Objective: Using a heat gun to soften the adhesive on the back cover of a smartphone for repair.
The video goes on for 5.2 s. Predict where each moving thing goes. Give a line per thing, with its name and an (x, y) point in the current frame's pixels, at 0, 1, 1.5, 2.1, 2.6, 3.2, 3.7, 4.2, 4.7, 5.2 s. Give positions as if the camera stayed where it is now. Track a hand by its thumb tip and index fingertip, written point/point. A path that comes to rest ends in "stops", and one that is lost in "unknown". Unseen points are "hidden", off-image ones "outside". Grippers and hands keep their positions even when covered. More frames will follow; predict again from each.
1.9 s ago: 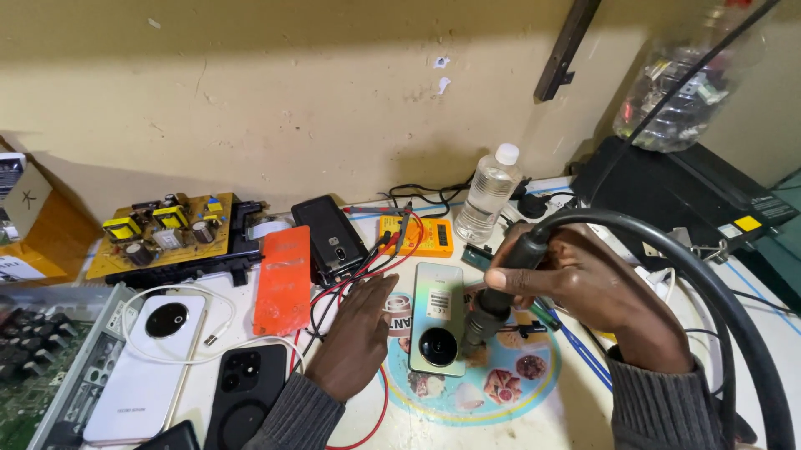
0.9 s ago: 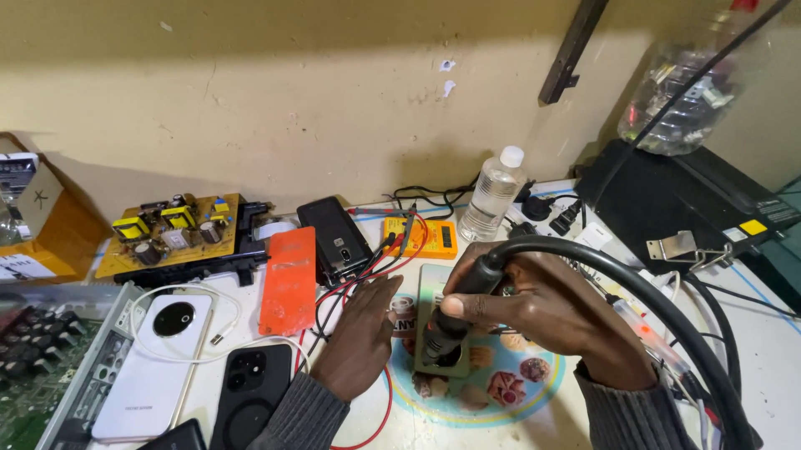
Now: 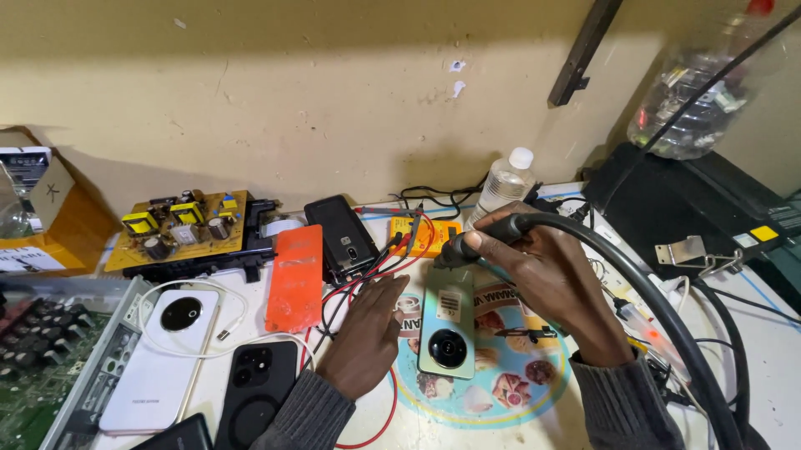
black heat gun with hose: (486, 238) (531, 252) (518, 278) (476, 294) (482, 268) (483, 265) (489, 236) (523, 231) (528, 256) (519, 282)
left hand: (391, 320)/(407, 279) (392, 319)/(408, 280) (391, 320)/(407, 280) (394, 320)/(407, 280) (394, 322)/(412, 282) (398, 322)/(415, 287) (396, 321)/(416, 295) stops
right hand: (470, 235)/(472, 235) (513, 243)/(520, 251) (494, 277)/(508, 277) (456, 295)/(465, 300) (468, 266)/(472, 266) (470, 262)/(474, 264) (477, 230)/(476, 234) (513, 223)/(514, 228) (516, 247)/(521, 252) (494, 280)/(509, 285)

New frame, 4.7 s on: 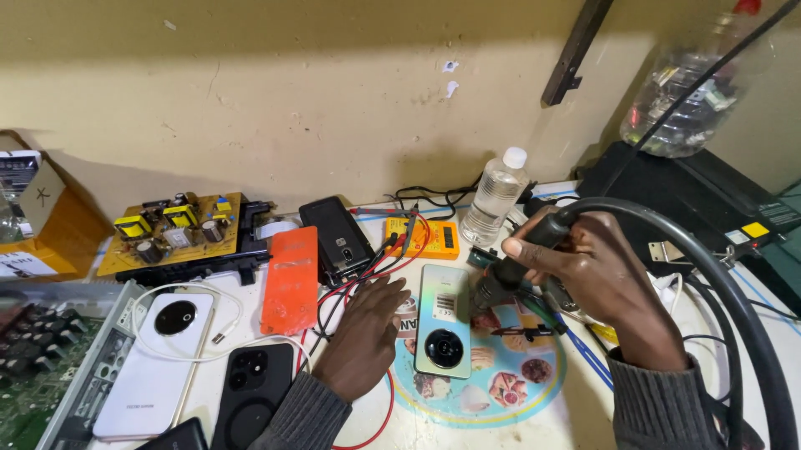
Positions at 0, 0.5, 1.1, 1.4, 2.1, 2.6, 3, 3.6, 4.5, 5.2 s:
black heat gun with hose: (521, 254) (512, 280) (460, 298) (469, 272) (470, 279) (478, 241) (485, 234) (508, 233) (485, 253) (472, 289)
right hand: (509, 245)/(515, 249) (487, 277)/(503, 283) (439, 302)/(446, 305) (451, 274)/(457, 274) (451, 281)/(457, 282) (465, 239)/(463, 237) (473, 230)/(473, 231) (498, 223)/(499, 228) (472, 249)/(475, 247) (455, 286)/(463, 290)

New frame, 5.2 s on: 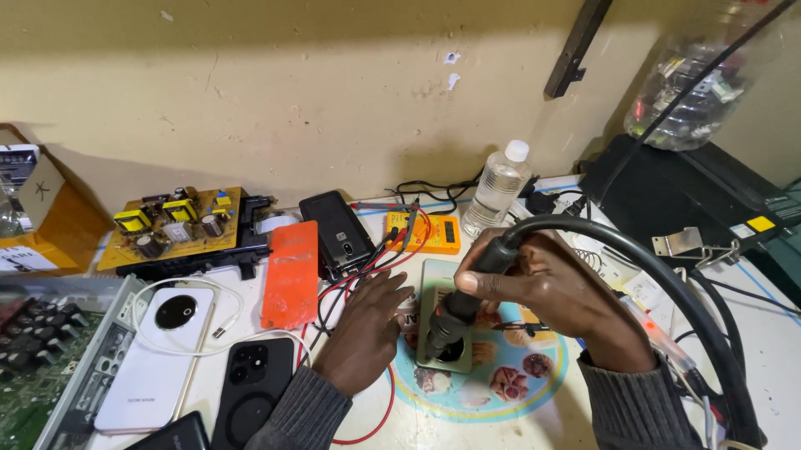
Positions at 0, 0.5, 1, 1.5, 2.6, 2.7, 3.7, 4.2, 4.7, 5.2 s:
black heat gun with hose: (473, 284) (484, 235) (491, 256) (489, 243) (489, 247) (493, 233) (522, 272) (485, 291) (509, 292) (483, 259)
red and black multimeter leads: (342, 284) (342, 284) (345, 279) (358, 269) stops
left hand: (385, 327)/(413, 291) (393, 323)/(411, 289) (375, 297)/(393, 275) (362, 292)/(381, 274) (369, 291)/(385, 273) stops
right hand: (456, 280)/(463, 284) (473, 232)/(474, 232) (476, 249)/(482, 254) (477, 236)/(479, 239) (478, 239)/(481, 241) (483, 226)/(483, 228) (504, 265)/(512, 264) (466, 293)/(472, 293) (485, 293)/(493, 294) (470, 256)/(474, 257)

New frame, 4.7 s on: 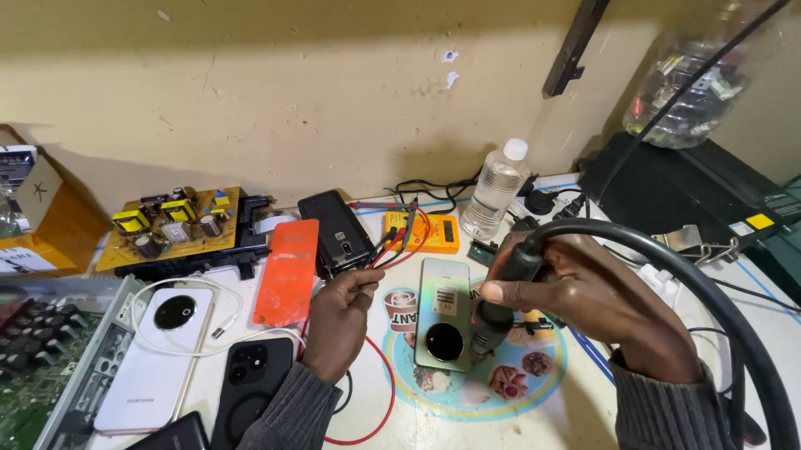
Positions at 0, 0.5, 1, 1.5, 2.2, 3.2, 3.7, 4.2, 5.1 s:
black heat gun with hose: (506, 290) (479, 257) (483, 234) (483, 253) (485, 250) (493, 257) (497, 226) (491, 259) (524, 231)
right hand: (481, 291)/(489, 292) (466, 254)/(471, 255) (473, 231)/(474, 229) (470, 245)/(474, 248) (473, 243)/(476, 249) (479, 251)/(484, 251) (490, 221)/(490, 220) (477, 253)/(484, 255) (512, 222)/(520, 226)

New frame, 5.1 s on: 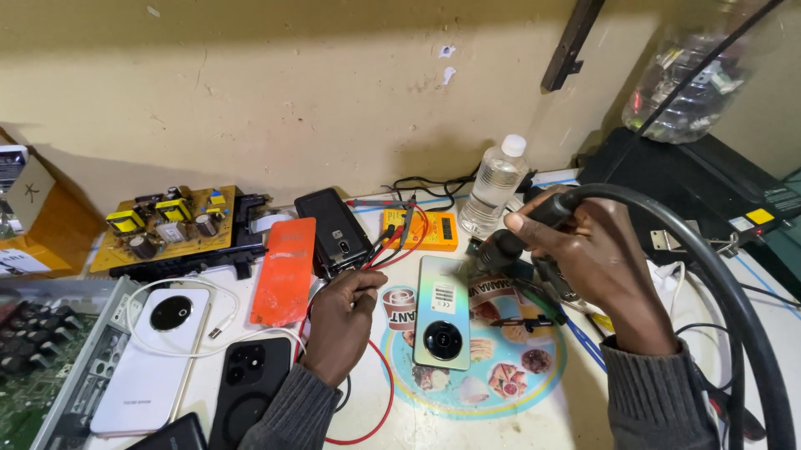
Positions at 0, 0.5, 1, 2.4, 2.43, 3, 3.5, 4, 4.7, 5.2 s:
black heat gun with hose: (522, 229) (486, 229) (519, 243) (478, 293) (476, 289) (483, 232) (479, 284) (486, 231) (525, 234) (522, 270)
right hand: (510, 220)/(518, 224) (478, 225)/(480, 225) (506, 230)/(515, 243) (458, 298)/(467, 299) (455, 295)/(465, 295) (473, 229)/(475, 228) (459, 284)/(466, 286) (477, 227)/(479, 226) (515, 226)/(521, 227) (500, 268)/(509, 270)

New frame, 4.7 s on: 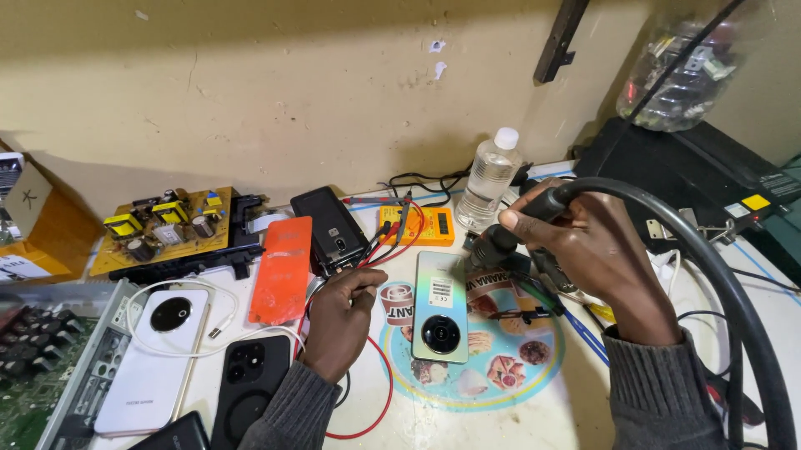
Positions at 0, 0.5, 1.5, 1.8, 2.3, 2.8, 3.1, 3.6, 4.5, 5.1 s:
black heat gun with hose: (517, 225) (514, 260) (490, 287) (469, 274) (485, 257) (491, 261) (474, 269) (481, 236) (482, 225) (479, 259)
orange phone back cover: (280, 270) (280, 270) (280, 270) (280, 270) (266, 274) (261, 270) (256, 269) (250, 271) stops
red and black multimeter leads: (354, 269) (354, 269) (352, 269) (352, 270) (349, 280) (343, 290) stops
left hand: (369, 290)/(385, 277) (368, 290)/(385, 278) (367, 291)/(386, 279) (368, 291)/(385, 279) (333, 274)/(349, 234) (309, 263)/(331, 220) (304, 246)/(317, 215) (298, 238)/(309, 211) stops
right hand: (506, 217)/(512, 218) (492, 259)/(502, 260) (467, 291)/(473, 290) (451, 278)/(456, 276) (472, 256)/(473, 251) (476, 265)/(475, 261) (459, 274)/(460, 270) (471, 234)/(476, 231) (475, 223)/(476, 215) (463, 261)/(463, 260)

